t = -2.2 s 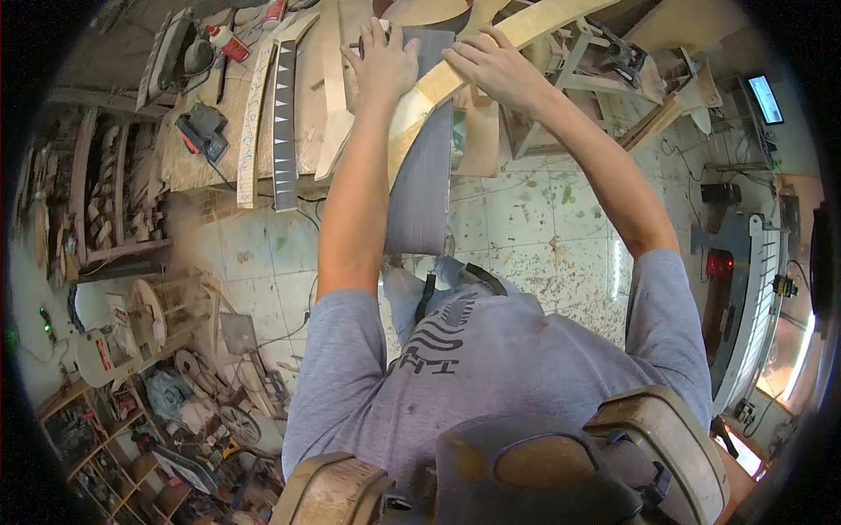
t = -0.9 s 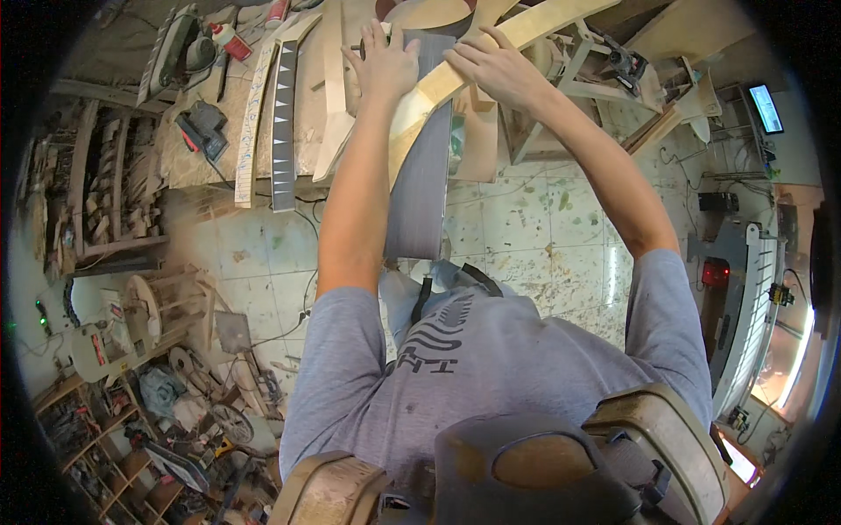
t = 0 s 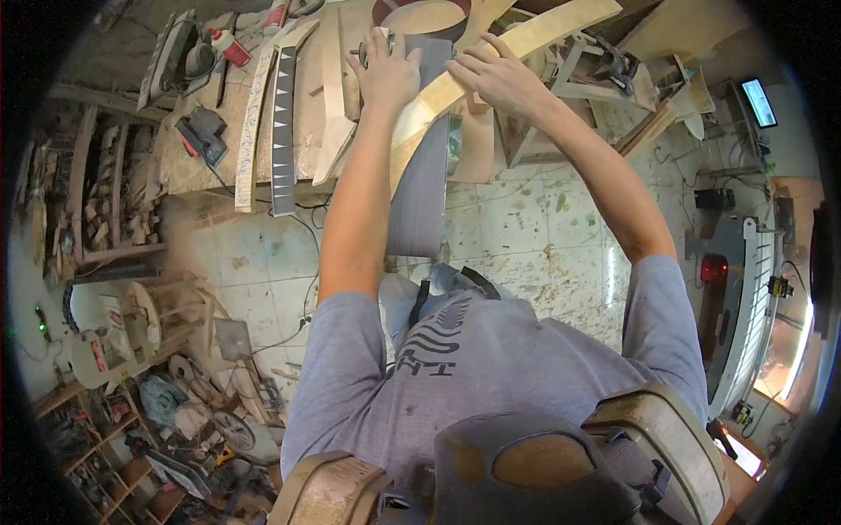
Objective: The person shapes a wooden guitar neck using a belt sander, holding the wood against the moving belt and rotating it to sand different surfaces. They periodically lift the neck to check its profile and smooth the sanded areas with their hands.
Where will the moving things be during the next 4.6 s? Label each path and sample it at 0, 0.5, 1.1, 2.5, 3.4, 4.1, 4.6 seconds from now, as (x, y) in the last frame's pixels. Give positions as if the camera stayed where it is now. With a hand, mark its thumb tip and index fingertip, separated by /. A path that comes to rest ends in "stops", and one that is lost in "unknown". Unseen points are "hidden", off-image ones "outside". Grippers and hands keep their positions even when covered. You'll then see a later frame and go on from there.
pale wooden guitar neck blank: (484, 63) (541, 94) (609, 278) (558, 352) (562, 295) (460, 307) (358, 248)
left hand: (417, 51)/(397, 30) (468, 26)/(458, 4) outside (461, 345)/(472, 330) (451, 352)/(460, 336) (298, 317)/(298, 286) (239, 242)/(240, 218)
right hand: (477, 79)/(454, 62) (525, 100)/(509, 68) (600, 295)/(602, 250) (554, 364)/(556, 324) (591, 317)/(585, 272) (638, 355)/(657, 327) (540, 258)/(523, 230)

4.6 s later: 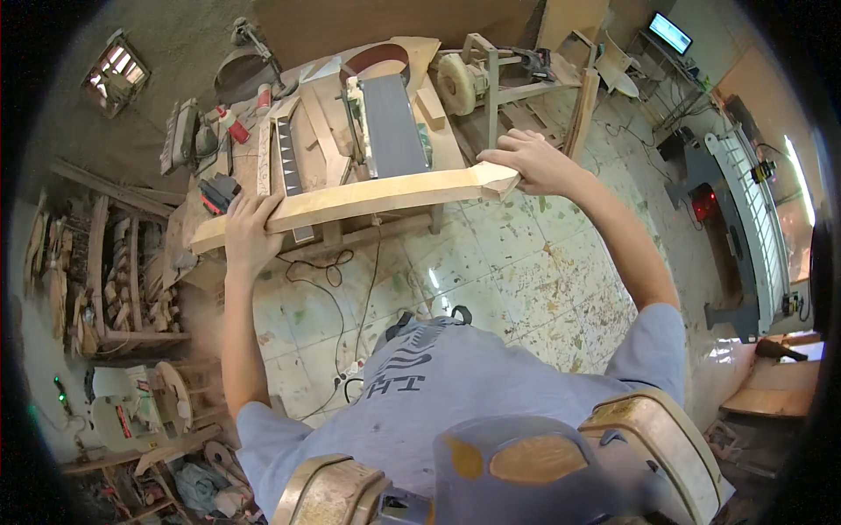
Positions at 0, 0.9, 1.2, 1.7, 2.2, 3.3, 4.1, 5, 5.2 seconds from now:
pale wooden guitar neck blank: (374, 197) (407, 123) (406, 113) (380, 137) (366, 158) (426, 96) (371, 147) (418, 101) (432, 92)
left hand: (278, 220)/(280, 193) (344, 165)/(333, 166) (345, 167)/(331, 169) (309, 223)/(288, 208) (300, 273)/(277, 240) (397, 147)/(367, 126) (299, 248)/(280, 223) (375, 160)/(347, 137) (398, 139)/(368, 117)
right hand: (513, 176)/(489, 157) (483, 63)/(465, 54) (465, 57)/(453, 46) (438, 74)/(427, 63) (422, 91)/(404, 80) (474, 40)/(456, 32) (431, 84)/(413, 71) (475, 50)/(457, 39) (485, 41)/(467, 32)

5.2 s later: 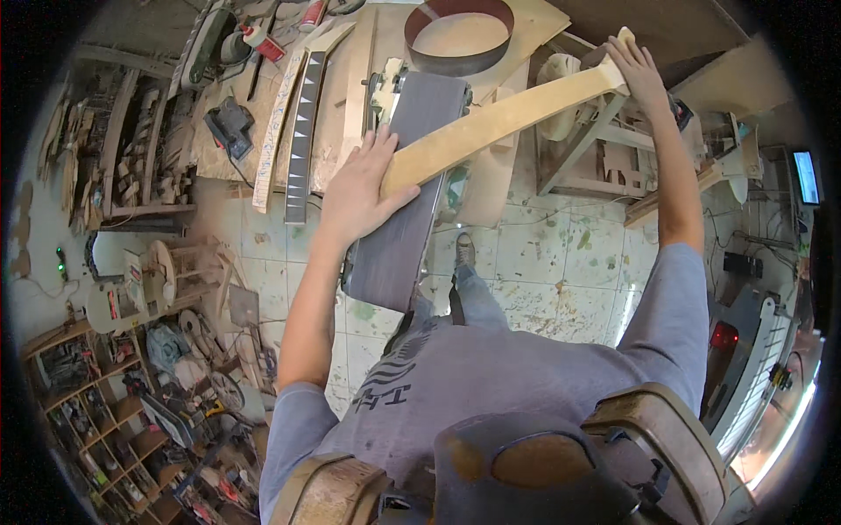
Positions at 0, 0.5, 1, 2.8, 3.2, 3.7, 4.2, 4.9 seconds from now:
pale wooden guitar neck blank: (506, 115) (505, 115) (442, 138) (514, 110) (510, 111) (449, 139) (381, 171) (349, 193)
left hand: (414, 189)/(390, 135) (412, 192)/(389, 139) (329, 226)/(311, 173) (429, 188)/(400, 131) (425, 194)/(397, 137) (341, 230)/(322, 173) (271, 258)/(256, 209) (244, 281)/(230, 236)
right hand: (624, 68)/(607, 42) (619, 63)/(601, 35) (568, 84)/(562, 61) (621, 58)/(604, 33) (616, 52)/(598, 29) (579, 80)/(567, 54) (525, 104)/(511, 75) (485, 124)/(467, 96)

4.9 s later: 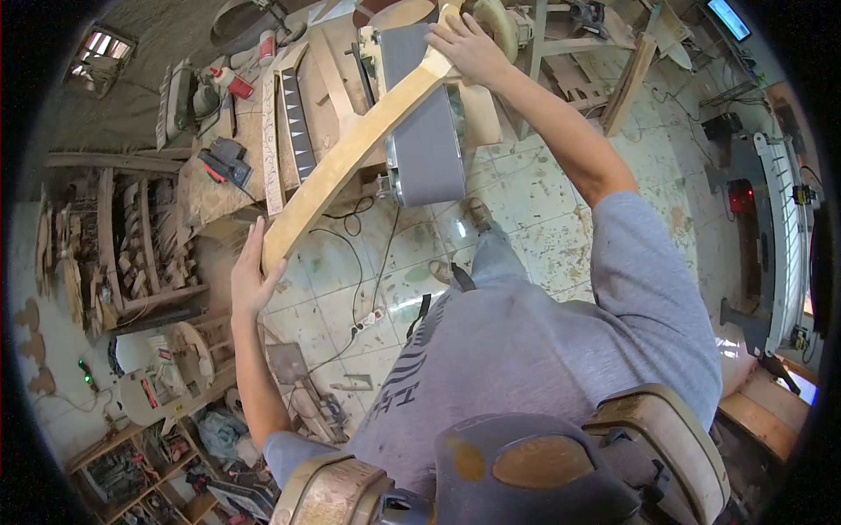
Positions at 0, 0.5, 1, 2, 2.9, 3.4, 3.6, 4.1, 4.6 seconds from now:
pale wooden guitar neck blank: (368, 131) (401, 98) (454, 51) (439, 58) (399, 100) (382, 117) (378, 123) (371, 143) (353, 95)
left hand: (284, 259)/(260, 219) (306, 188)/(296, 162) (393, 119)/(364, 89) (395, 150)/(353, 118) (338, 215)/(301, 179) (320, 242)/(284, 205) (316, 250)/(281, 214) (305, 285)/(280, 237) (391, 306)/(404, 257)
right hand: (454, 51)/(432, 34) (496, 23)/(475, 4) outside outside (480, 19)/(448, 2) (462, 30)/(436, 14) (457, 36)/(431, 18) (449, 49)/(425, 36) outside

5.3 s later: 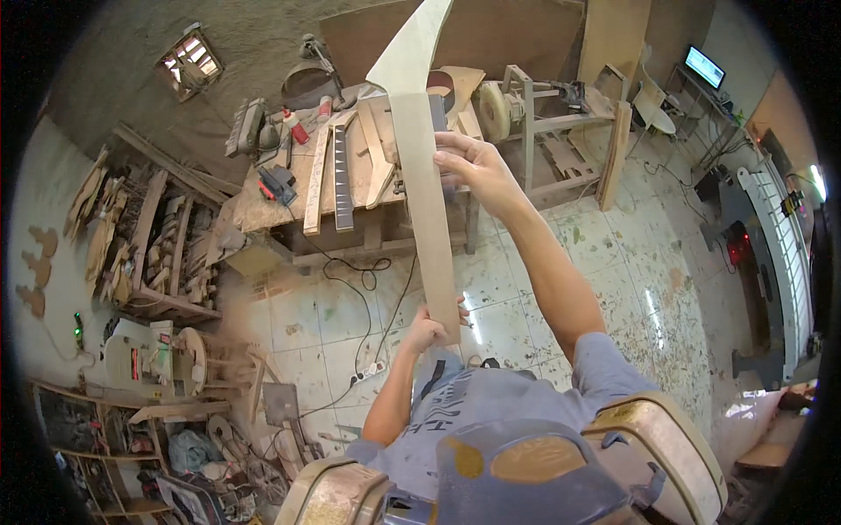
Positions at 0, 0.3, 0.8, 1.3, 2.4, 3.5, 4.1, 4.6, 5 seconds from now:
pale wooden guitar neck blank: (420, 171) (416, 177) (364, 195) (300, 191) (335, 177) (508, 311) (492, 254) (510, 293) (485, 256)
left hand: (441, 336)/(460, 299) (429, 341)/(450, 307) (233, 277)/(248, 268) (166, 239)/(180, 233) (180, 217)/(190, 212) (461, 399)/(502, 373) (459, 218)/(523, 215) (497, 222)/(549, 238) (489, 130)/(522, 134)
right hand: (435, 153)/(425, 141) (431, 168)/(421, 149) (362, 235)/(370, 169) (288, 242)/(300, 177) (319, 234)/(322, 187) (603, 333)/(556, 230) (457, 382)/(474, 363) (506, 387)/(478, 369) (485, 332)/(441, 327)

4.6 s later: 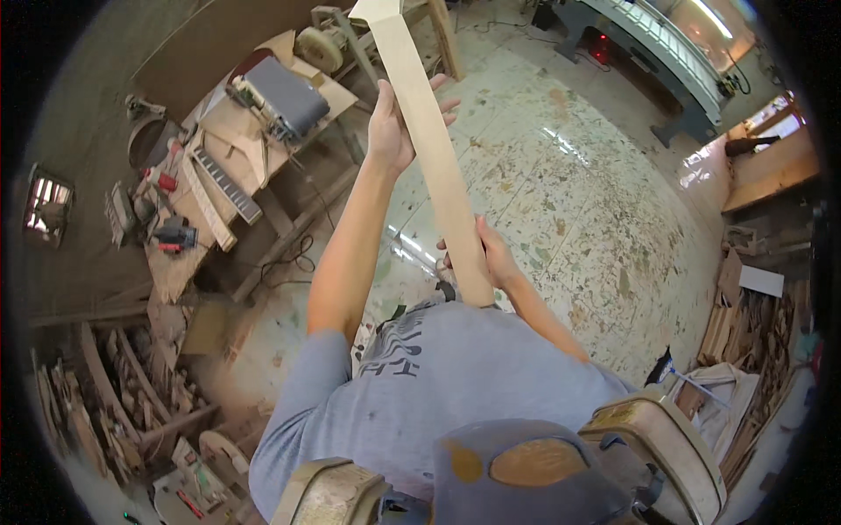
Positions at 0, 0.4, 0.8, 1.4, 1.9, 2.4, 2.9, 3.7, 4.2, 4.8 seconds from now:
pale wooden guitar neck blank: (427, 131) (387, 108) (388, 74) (382, 58) (370, 51) (348, 64) (343, 70) (337, 90) (385, 42) (355, 54)
left hand: (379, 79)/(428, 72) (333, 25)/(360, 18) (330, 12)/(345, 14) (330, 5)/(341, 6) outside/(335, 1) (301, 5)/(318, 11) (288, 3)/(313, 11) (341, 104)/(341, 70) (384, 88)/(383, 81) (262, 72)/(258, 74)
right hand: (483, 215)/(449, 223) (430, 155)/(391, 182) (413, 84)/(358, 84) (412, 64)/(347, 70) (392, 66)/(325, 77) (361, 79)/(292, 94) (356, 79)/(287, 96) (388, 91)/(387, 69) (367, 45)/(361, 37) (355, 56)/(333, 54)

